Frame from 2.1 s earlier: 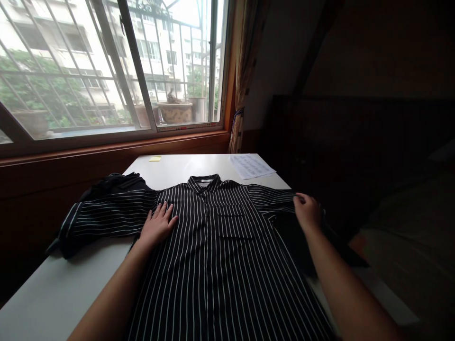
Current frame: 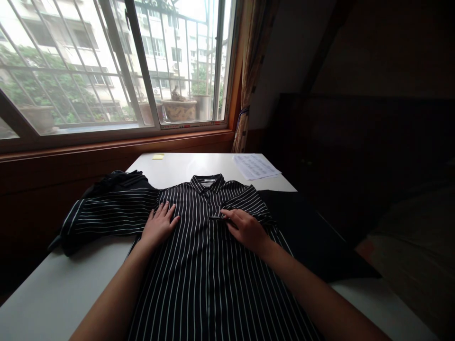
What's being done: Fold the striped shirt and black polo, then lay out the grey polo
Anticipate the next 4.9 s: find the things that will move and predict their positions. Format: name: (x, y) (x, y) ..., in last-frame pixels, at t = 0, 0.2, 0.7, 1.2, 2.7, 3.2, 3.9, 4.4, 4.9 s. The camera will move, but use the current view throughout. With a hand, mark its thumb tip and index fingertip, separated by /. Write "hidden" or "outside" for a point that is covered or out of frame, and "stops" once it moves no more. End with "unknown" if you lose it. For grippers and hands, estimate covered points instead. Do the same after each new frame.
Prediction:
right hand: (229, 224)/(219, 212) (221, 240)/(217, 216) (251, 226)/(247, 214) (247, 217)/(247, 206) (241, 196)/(246, 188) (241, 195)/(246, 186) (242, 210)/(245, 200) (243, 198)/(249, 190) (246, 196)/(250, 190)

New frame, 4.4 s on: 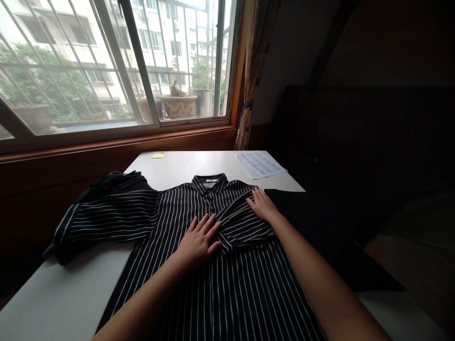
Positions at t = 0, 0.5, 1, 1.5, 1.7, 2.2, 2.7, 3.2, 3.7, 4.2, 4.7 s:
right hand: (248, 199)/(253, 190) (251, 198)/(255, 190) (249, 215)/(252, 202) (240, 196)/(246, 190) (233, 191)/(235, 185) (226, 190)/(228, 184) (228, 189)/(233, 181) (237, 188)/(242, 181) (239, 188)/(238, 181) (210, 212)/(209, 199) (219, 202)/(215, 199)

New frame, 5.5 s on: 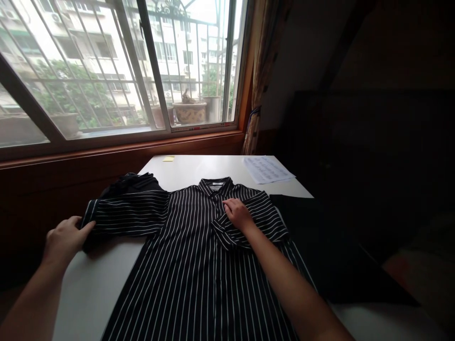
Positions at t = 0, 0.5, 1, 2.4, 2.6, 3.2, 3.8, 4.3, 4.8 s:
left hand: (93, 219)/(87, 220) (95, 198)/(87, 194) (192, 217)/(196, 211) (166, 245)/(170, 227) (167, 246)/(172, 228) (190, 214)/(190, 202) (187, 199)/(184, 192) (200, 207)/(197, 195) (191, 201)/(183, 192)
right hand: (226, 206)/(222, 203) (226, 206)/(222, 204) (226, 207)/(222, 204) (219, 222)/(216, 215) (226, 226)/(223, 218) (227, 229)/(225, 221) (227, 230)/(224, 223) (232, 218)/(234, 208) (251, 204)/(258, 196)

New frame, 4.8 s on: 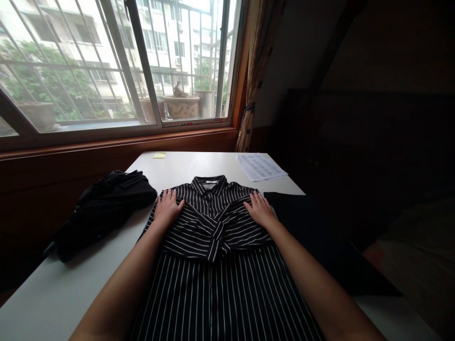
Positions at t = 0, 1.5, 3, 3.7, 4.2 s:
black and white striped shirt: (212, 253) (210, 249) (209, 258) (208, 263) (209, 265)
left hand: (184, 200)/(175, 190) (179, 194)/(174, 188) (181, 192)/(180, 189) (225, 182)/(222, 174) (219, 178)/(219, 173)
right hand: (246, 202)/(252, 194) (242, 198)/(248, 190) (239, 200)/(243, 192) (222, 199)/(224, 190) (222, 198)/(226, 190)

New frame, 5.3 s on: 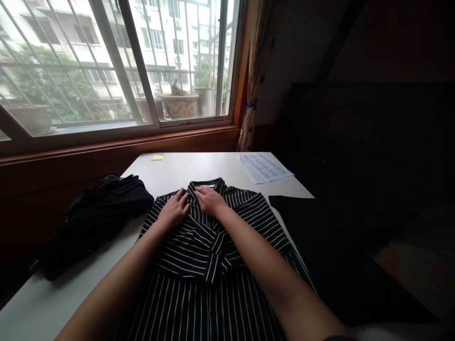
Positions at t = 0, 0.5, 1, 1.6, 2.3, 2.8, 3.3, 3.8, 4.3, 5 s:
black and white striped shirt: (210, 272) (210, 273) (210, 274) (210, 269) (211, 270) (211, 270) (211, 270) (210, 265) (209, 256) (209, 253)
left hand: (190, 205)/(189, 193) (189, 205)/(189, 195) (189, 200)/(191, 191) (189, 200)/(190, 191) (194, 198)/(191, 189) (194, 198)/(190, 190) (191, 197)/(189, 191) (190, 195)/(189, 189) (190, 191)/(188, 185) (186, 195)/(185, 187)
right hand: (198, 199)/(194, 192) (190, 199)/(191, 190) (192, 198)/(192, 189) (228, 199)/(227, 191) (225, 199)/(228, 189) (225, 199)/(229, 190) (228, 198)/(229, 190) (226, 196)/(229, 188) (224, 192)/(227, 184) (233, 192)/(231, 186)

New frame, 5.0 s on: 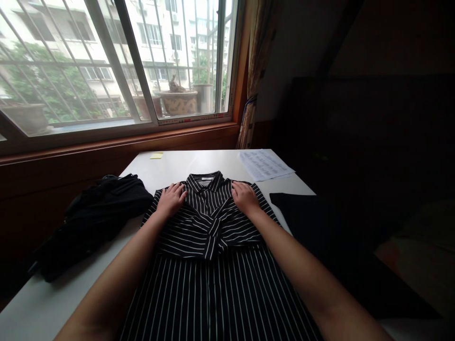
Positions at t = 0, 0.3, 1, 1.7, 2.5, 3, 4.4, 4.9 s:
black and white striped shirt: (210, 251) (210, 252) (210, 261) (211, 263) (222, 272) (226, 276) (248, 291) (242, 278)
left hand: (186, 193)/(185, 186) (170, 224)/(174, 211) (138, 270)/(149, 255) (121, 276)/(127, 260) (117, 327)/(133, 298) (159, 238)/(165, 228) (151, 266)/(153, 251) (175, 222)/(177, 210)
right hand: (234, 190)/(232, 184) (263, 219)/(258, 208) (298, 279)/(296, 254) (315, 312)/(302, 284) (337, 287)/(320, 262) (347, 298)/(327, 270) (340, 248)/(325, 226) unknown

